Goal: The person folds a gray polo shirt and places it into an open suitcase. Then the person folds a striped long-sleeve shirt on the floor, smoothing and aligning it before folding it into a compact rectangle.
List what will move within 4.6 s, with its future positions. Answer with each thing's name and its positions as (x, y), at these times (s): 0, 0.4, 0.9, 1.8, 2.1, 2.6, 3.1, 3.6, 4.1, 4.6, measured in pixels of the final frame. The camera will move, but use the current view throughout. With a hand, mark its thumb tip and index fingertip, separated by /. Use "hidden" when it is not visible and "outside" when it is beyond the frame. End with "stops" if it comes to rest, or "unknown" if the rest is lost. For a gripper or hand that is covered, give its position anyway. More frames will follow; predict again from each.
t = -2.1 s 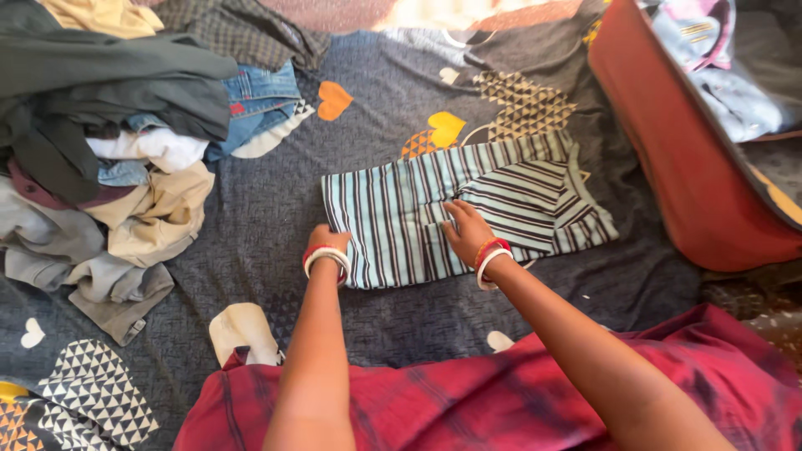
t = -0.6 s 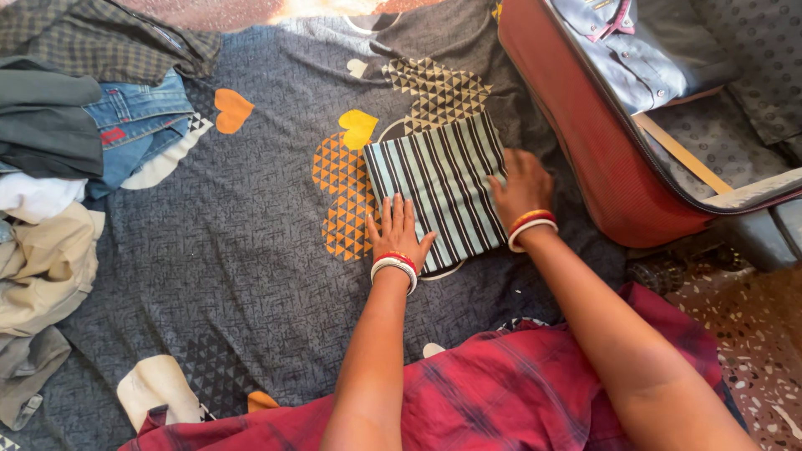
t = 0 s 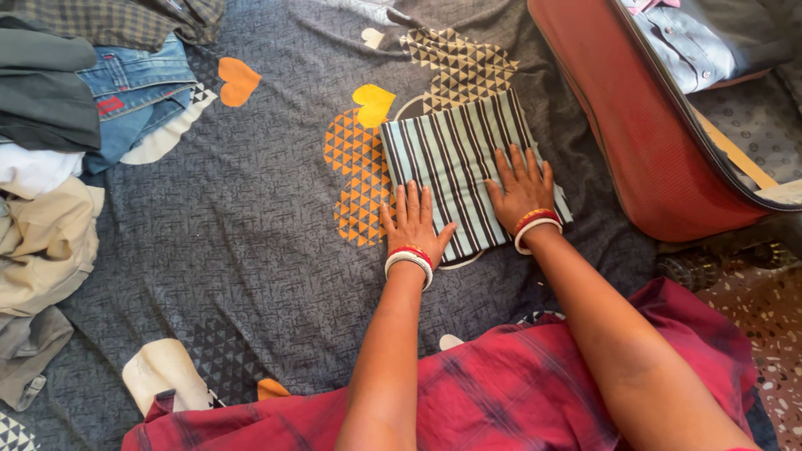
light blue striped shirt: (471, 175) (471, 175) (475, 181) (452, 283) (375, 342) (263, 276) (354, 305) (358, 276) (369, 270) (359, 270)
left hand: (454, 223)/(423, 186) (451, 232)/(421, 192) (445, 234)/(400, 200) (340, 254)/(353, 225) (239, 280)/(255, 258) (176, 279)/(193, 263) (295, 362)/(304, 358) (323, 343)/(306, 325) (317, 350)/(293, 330) (351, 291)/(328, 270)
right hand: (488, 181)/(499, 149) (450, 171)/(436, 153) (418, 174)/(410, 168) (515, 167)/(483, 163) (457, 233)/(421, 212) (379, 232)/(362, 228) (457, 348)/(441, 341) (466, 291)/(472, 285) (461, 299)/(472, 293) (382, 290)/(387, 263)

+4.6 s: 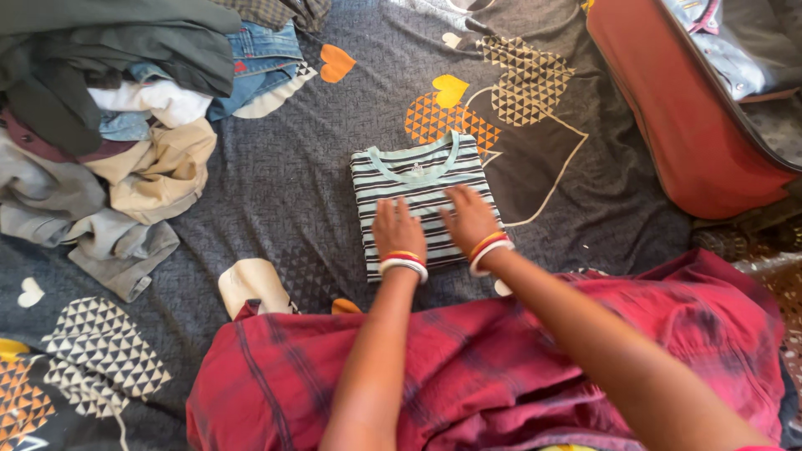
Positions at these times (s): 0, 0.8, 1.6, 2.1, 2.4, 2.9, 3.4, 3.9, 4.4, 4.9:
left hand: (414, 216)/(397, 198) (382, 225)/(355, 205) (383, 212)/(356, 197) (383, 218)/(354, 204) (383, 217)/(354, 204) (358, 164)/(351, 171) (349, 165)/(340, 163) (393, 187)/(363, 171) (385, 189)/(354, 174) (386, 187)/(355, 173)
right hand: (443, 211)/(448, 191) (445, 211)/(454, 183) (445, 213)/(452, 184) (415, 212)/(415, 182) (428, 179)/(437, 151) (429, 178)/(437, 151) (427, 178)/(434, 151) (426, 179)/(434, 150) (456, 142)/(454, 124) (455, 141)/(462, 137)

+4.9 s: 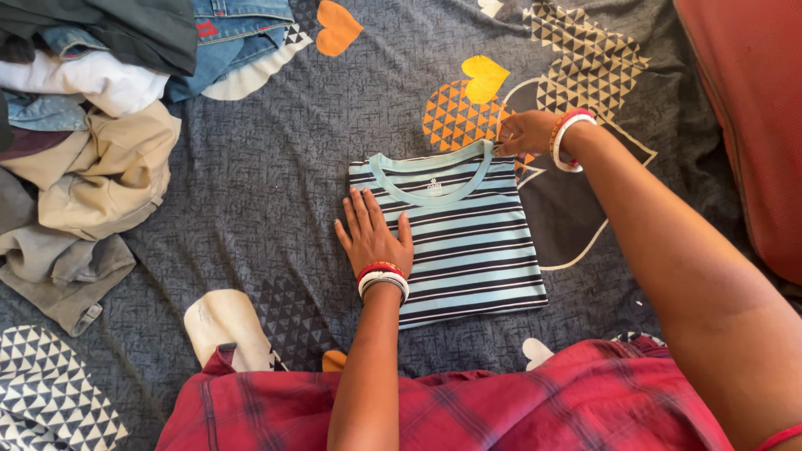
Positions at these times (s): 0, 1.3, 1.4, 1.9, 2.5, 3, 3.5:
light blue striped shirt: (447, 234) (443, 235) (443, 235) (443, 235) (443, 235) (429, 235) (431, 236)
left hand: (402, 212)/(363, 188) (405, 213)/(363, 188) (406, 215)/(365, 190) (443, 260)/(410, 225) (483, 190)/(470, 168) (501, 140)/(493, 138) (501, 135)/(484, 129)
right hand: (497, 150)/(504, 143) (440, 272)/(451, 220) (468, 251)/(482, 205) (471, 272)/(487, 228) (485, 260)/(501, 220) stops

